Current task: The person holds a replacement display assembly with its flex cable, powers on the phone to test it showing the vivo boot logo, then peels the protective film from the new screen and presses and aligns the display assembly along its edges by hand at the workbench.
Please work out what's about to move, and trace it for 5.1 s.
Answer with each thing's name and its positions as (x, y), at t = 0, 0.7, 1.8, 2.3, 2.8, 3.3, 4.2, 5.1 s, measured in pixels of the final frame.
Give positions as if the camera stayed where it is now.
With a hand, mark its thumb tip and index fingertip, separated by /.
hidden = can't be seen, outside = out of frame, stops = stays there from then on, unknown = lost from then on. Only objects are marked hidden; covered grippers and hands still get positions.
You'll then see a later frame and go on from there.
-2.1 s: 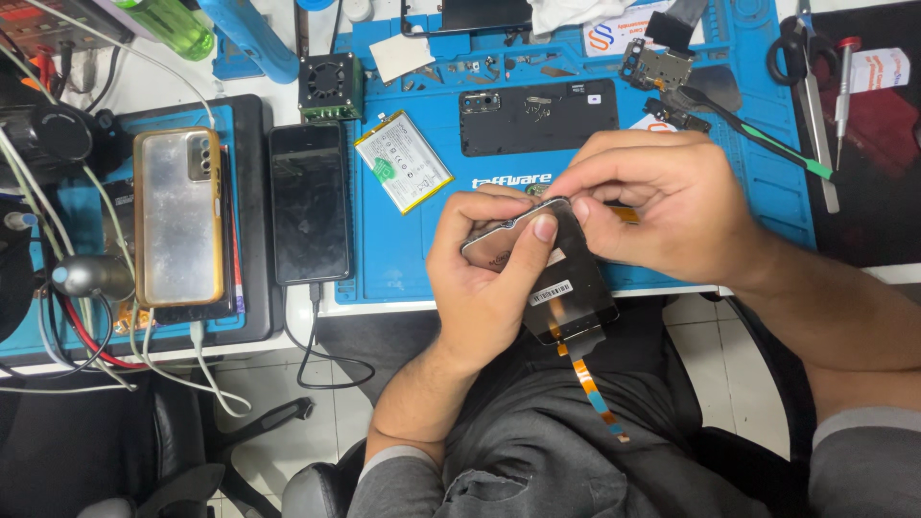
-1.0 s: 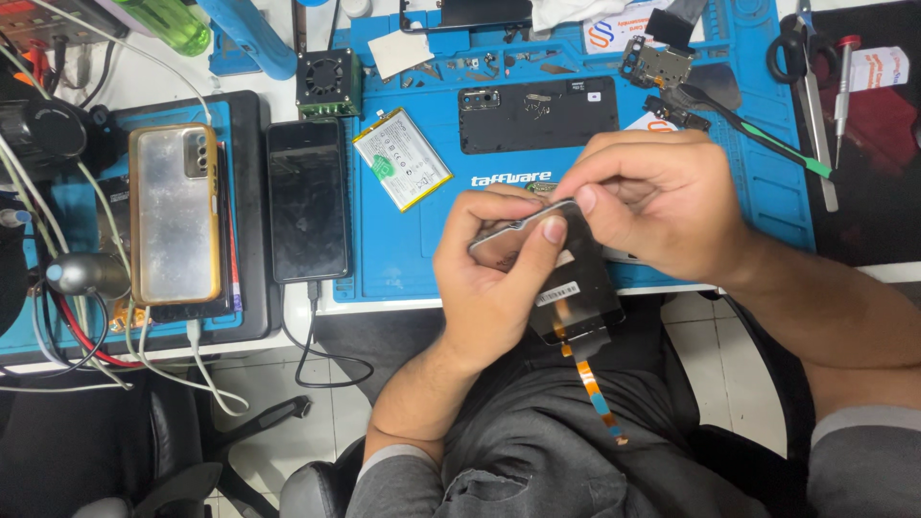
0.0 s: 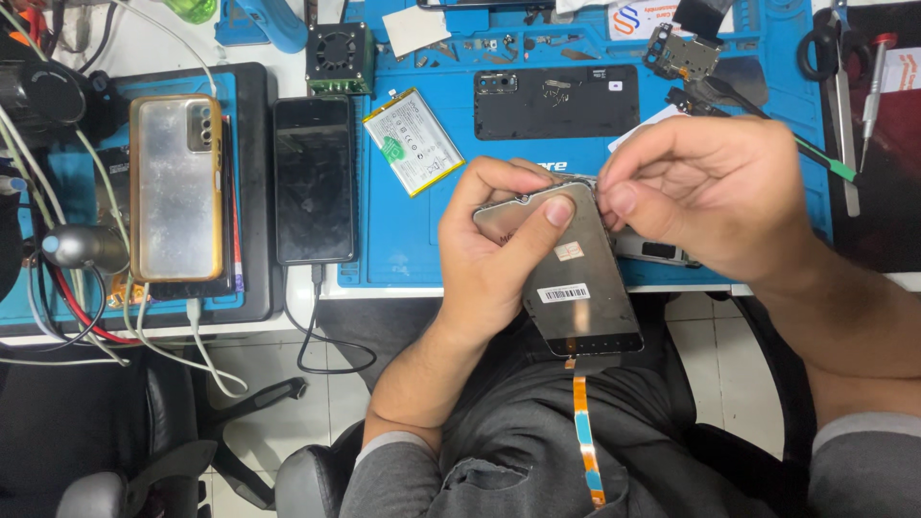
display assembly with orange flex cable: (564, 270) (552, 267) (551, 283) (546, 290) (542, 271) (557, 265) (540, 239) (602, 206)
left hand: (561, 213)/(538, 190) (572, 219)/(556, 195) (578, 232)/(563, 204) (569, 234)/(549, 211) (561, 218)/(549, 202) (567, 221)/(549, 201) (518, 169)/(504, 156) (555, 120)/(533, 94)
right hand: (626, 182)/(610, 176) (608, 188)/(608, 178) (612, 205)/(639, 206) (623, 203)/(631, 184) (590, 200)/(583, 189) (593, 201)/(584, 191) (669, 141)/(650, 125) (870, 33)/(837, 14)

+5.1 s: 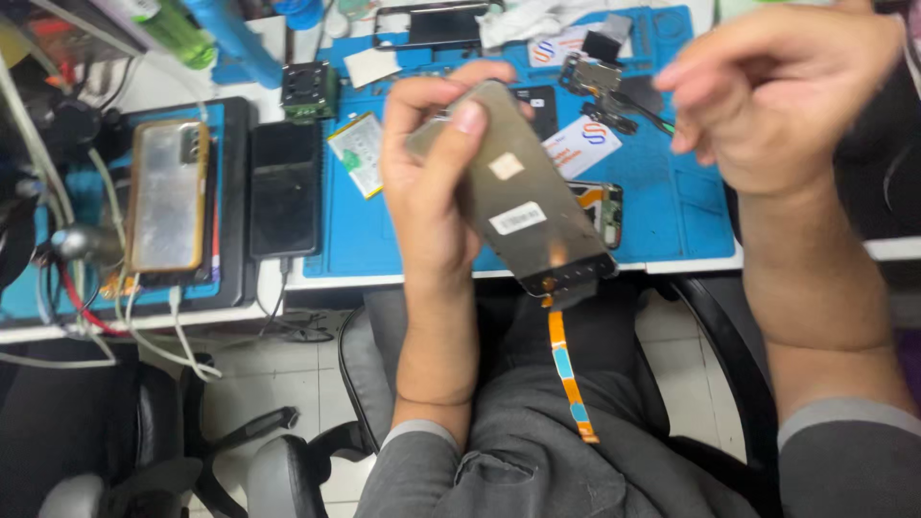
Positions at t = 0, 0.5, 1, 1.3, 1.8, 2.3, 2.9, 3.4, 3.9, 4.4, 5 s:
display assembly with orange flex cable: (517, 194) (521, 230) (528, 231) (522, 244) (514, 244) (511, 248) (506, 244) (509, 247) stops
left hand: (468, 124)/(452, 107) (500, 177)/(487, 167) (506, 176)/(494, 167) (492, 193)/(476, 180) (480, 202)/(462, 189) (475, 206)/(458, 195) stops
right hand: (705, 48)/(678, 36) (549, 142)/(529, 137) (540, 161)/(522, 150) (520, 173)/(503, 165) (516, 189)/(483, 167) (513, 193)/(483, 173) (516, 204)/(477, 174) (513, 191)/(481, 175) stops

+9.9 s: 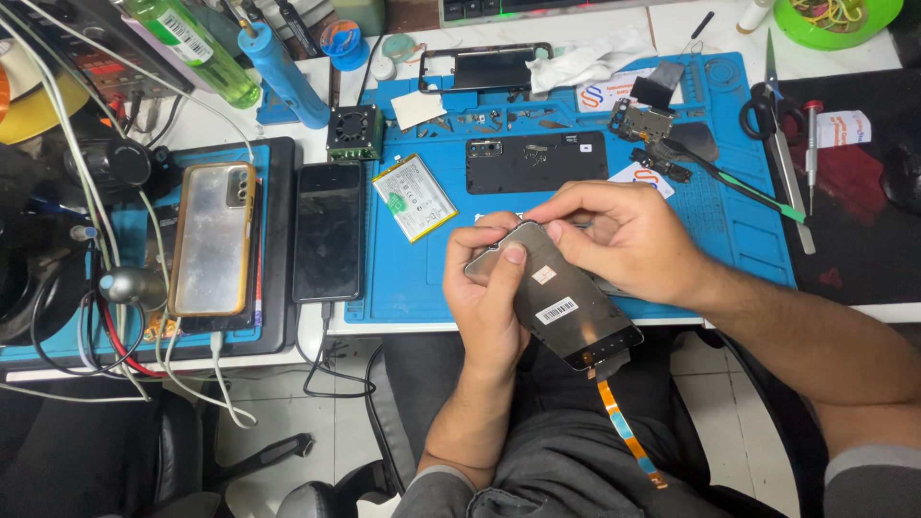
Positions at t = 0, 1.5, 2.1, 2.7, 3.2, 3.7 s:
right hand: (557, 230)/(531, 216) (559, 236)/(536, 221) (568, 253)/(523, 225) (566, 249)/(527, 224) (563, 239)/(537, 223) (563, 236)/(540, 222)

